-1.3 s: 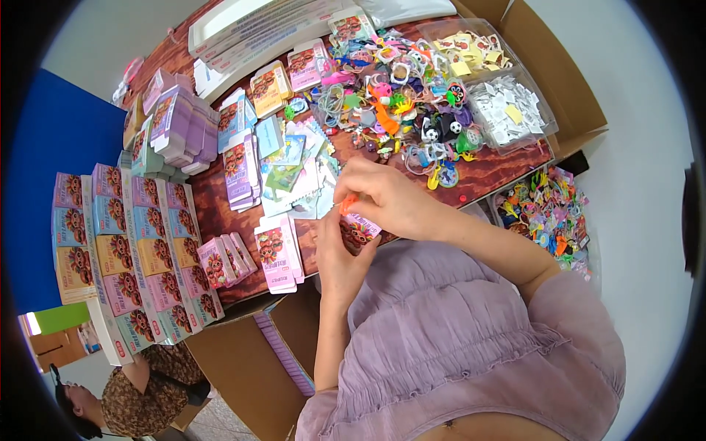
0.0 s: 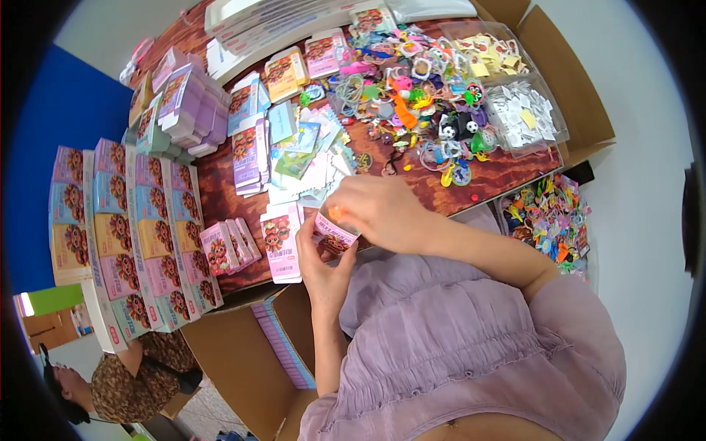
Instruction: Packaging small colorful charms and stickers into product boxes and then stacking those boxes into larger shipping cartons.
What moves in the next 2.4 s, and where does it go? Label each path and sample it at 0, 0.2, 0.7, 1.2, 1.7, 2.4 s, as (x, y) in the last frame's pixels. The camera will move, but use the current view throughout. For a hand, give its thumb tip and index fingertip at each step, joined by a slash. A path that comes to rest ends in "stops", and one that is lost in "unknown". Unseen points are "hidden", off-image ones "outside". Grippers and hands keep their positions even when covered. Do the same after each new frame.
small pink product box: (333, 238) (337, 226) (360, 203) (369, 199) (360, 205) (361, 202)
yellow tagged trinket: (528, 118) (528, 118) (532, 111) (534, 105) (536, 101) (539, 98)
left hand: (353, 244)/(316, 216) (358, 237)/(318, 208) (374, 226)/(342, 192) (377, 226)/(350, 187) (374, 230)/(343, 195) (374, 227)/(343, 192)
right hand: (340, 215)/(337, 203) (350, 213)/(348, 204) (516, 125)/(517, 125) (530, 116)/(533, 115) (524, 102)/(525, 108) (525, 100)/(529, 101)

